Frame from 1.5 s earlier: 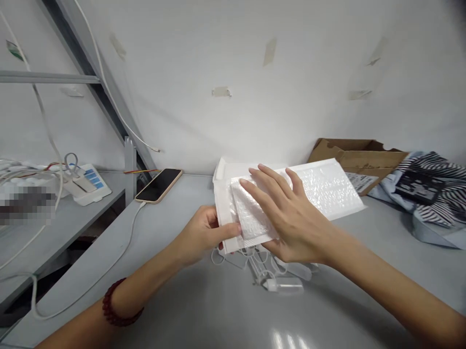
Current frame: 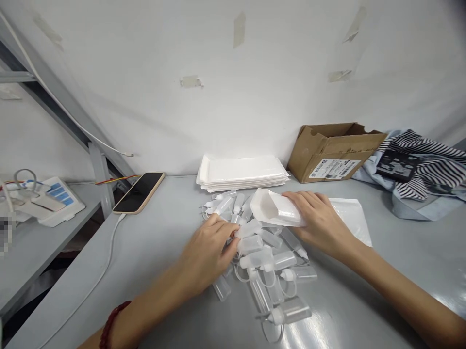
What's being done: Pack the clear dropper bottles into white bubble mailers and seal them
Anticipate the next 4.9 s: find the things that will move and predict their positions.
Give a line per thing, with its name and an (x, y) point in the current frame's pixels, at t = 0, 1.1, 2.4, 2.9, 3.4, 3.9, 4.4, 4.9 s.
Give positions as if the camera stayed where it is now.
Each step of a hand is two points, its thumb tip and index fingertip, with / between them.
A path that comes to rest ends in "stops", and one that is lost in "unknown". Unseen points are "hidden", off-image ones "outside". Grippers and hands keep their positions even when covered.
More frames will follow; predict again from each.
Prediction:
white bubble mailer: (313, 217) (303, 223) (300, 224) (299, 226) (295, 229) (308, 212) (301, 218) (294, 234)
clear dropper bottle: (248, 229) (259, 235) hidden hidden hidden hidden hidden hidden
clear dropper bottle: (256, 259) (256, 259) (256, 259) (256, 259) (255, 259) (255, 260) (240, 234) (246, 245)
left hand: (233, 237)/(241, 237) (244, 239)/(256, 235) (234, 232)/(237, 221) (248, 252)/(261, 245) (238, 234)/(237, 246) (251, 265)/(256, 254) (239, 249)/(240, 236) (246, 250)/(256, 237)
right hand: (293, 215)/(281, 198) (291, 227)/(273, 210) (291, 230)/(274, 210) (294, 236)/(270, 215) (288, 235)/(271, 218) (293, 219)/(287, 196) (288, 225)/(279, 204) (287, 239)/(270, 217)

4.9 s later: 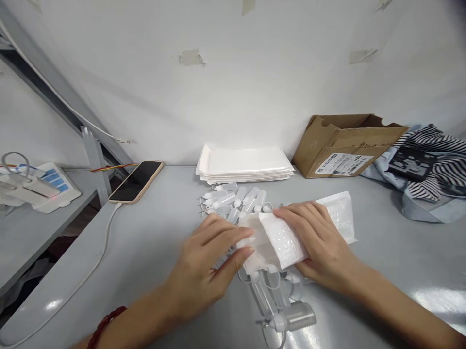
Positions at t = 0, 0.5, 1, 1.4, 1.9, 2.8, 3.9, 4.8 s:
white bubble mailer: (299, 233) (300, 226) (301, 242) (301, 232) (277, 241) (301, 241) (399, 153) (351, 210)
clear dropper bottle: (246, 242) (260, 232) hidden hidden hidden hidden hidden hidden
left hand: (246, 248)/(258, 235) (238, 245)/(247, 242) (244, 258)/(259, 279) (236, 242)/(249, 225) (241, 228)/(236, 255) (252, 265)/(264, 249) (246, 253)/(261, 247) (245, 252)/(260, 246)
right hand: (290, 238)/(273, 214) (298, 233)/(279, 207) (292, 250)/(265, 230) (288, 239)/(273, 212) (281, 243)/(269, 224) (295, 265)/(277, 267) (337, 188)/(330, 205) (354, 215)/(335, 196)

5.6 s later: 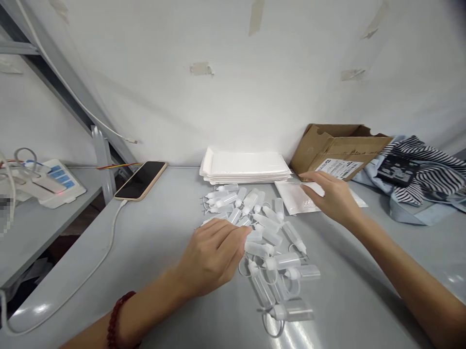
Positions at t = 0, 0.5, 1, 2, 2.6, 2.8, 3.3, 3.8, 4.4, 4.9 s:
white bubble mailer: (245, 162) (245, 162) (242, 162) (286, 204) (300, 214) (297, 214) (297, 216) (296, 221) (301, 207) (296, 222)
clear dropper bottle: hidden (218, 271) (218, 271) (218, 271) (218, 271) (218, 271) (224, 266) (244, 229) (276, 207) hidden
clear dropper bottle: hidden hidden hidden hidden (221, 250) (221, 250) (221, 250) (221, 248) (222, 246) (235, 227)
left hand: (240, 239)/(252, 235) (231, 228)/(241, 227) (232, 228)/(241, 227) (242, 234)/(244, 237) (229, 231)/(231, 238) (219, 236)/(218, 241) (212, 267)/(216, 265) (242, 239)/(237, 238) (216, 242)/(222, 242) (237, 234)/(234, 228)

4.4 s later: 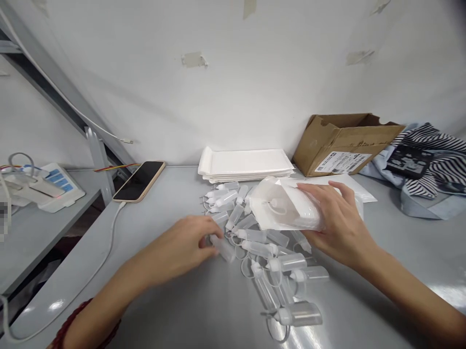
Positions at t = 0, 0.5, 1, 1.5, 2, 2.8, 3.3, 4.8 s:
white bubble mailer: (306, 206) (301, 222) (298, 230) (312, 203) (311, 205) (294, 239) (293, 244) (300, 229)
clear dropper bottle: (223, 247) (236, 228) (260, 217) (282, 207) (280, 209) hidden hidden hidden
left hand: (217, 244)/(224, 244) (237, 236)/(235, 229) (245, 244)/(253, 238) (248, 258)/(266, 255) (261, 271)/(264, 281) (246, 247)/(251, 257) (260, 272)/(261, 308) (266, 274)/(271, 246)
right hand: (302, 215)/(297, 190) (301, 228)/(280, 205) (294, 233)/(275, 217) (301, 212)/(296, 189) (299, 214)/(294, 190) (294, 238)/(272, 220) (286, 252)/(262, 234) (292, 245)/(269, 234)

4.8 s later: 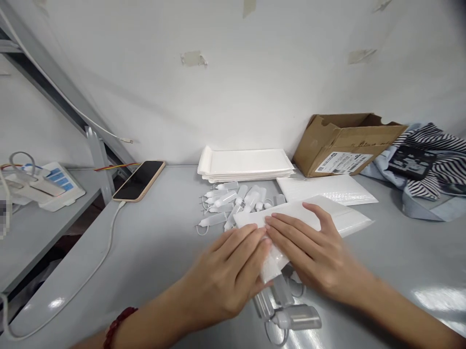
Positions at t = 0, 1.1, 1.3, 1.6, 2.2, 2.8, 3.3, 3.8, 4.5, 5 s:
white bubble mailer: (299, 231) (324, 247) (330, 249) (369, 203) (343, 188) (341, 188) (339, 184) stops
white bubble mailer: (245, 161) (245, 161) (245, 161) (245, 161) (245, 161) (246, 159) (316, 155) (292, 201) (298, 240) (323, 215)
left hand: (264, 276)/(270, 247) (252, 246)/(262, 243) (253, 242)/(263, 241) (297, 207)/(295, 225) (291, 184)/(285, 182) (235, 170)/(234, 161) (247, 196)/(259, 183) (226, 215)/(234, 203) (268, 249)/(270, 266) (258, 318)/(269, 292)
right hand: (290, 246)/(268, 235) (316, 291)/(278, 265) (323, 280)/(287, 258) (327, 210)/(324, 202) (318, 194)/(311, 184) (320, 193)/(312, 186) (295, 212)/(313, 184) (310, 224)/(287, 211) (290, 255)/(269, 211) (323, 220)/(299, 194)

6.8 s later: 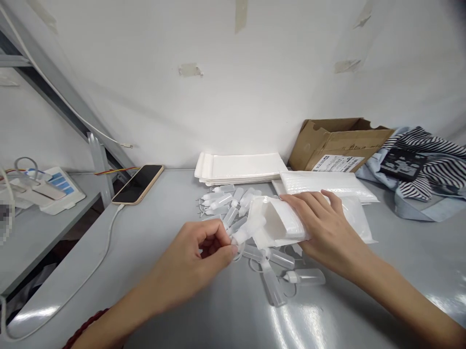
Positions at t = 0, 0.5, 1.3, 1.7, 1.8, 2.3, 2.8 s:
white bubble mailer: (309, 221) (299, 229) (304, 218) (306, 217) (304, 219) (304, 227) (290, 233)
clear dropper bottle: (272, 284) (272, 284) (274, 290) (211, 219) (237, 223) hidden hidden
left hand: (237, 250)/(225, 264) (242, 246)/(258, 236) (269, 308)/(282, 293) (197, 227)/(193, 208) (225, 237)/(228, 224) (251, 248)/(263, 234) (250, 237)/(261, 231)
right hand: (305, 225)/(281, 202) (300, 234)/(273, 208) (303, 224)/(285, 200) (302, 224)/(286, 199) (300, 225)/(285, 200) (299, 232)/(280, 205) (290, 237)/(276, 210)

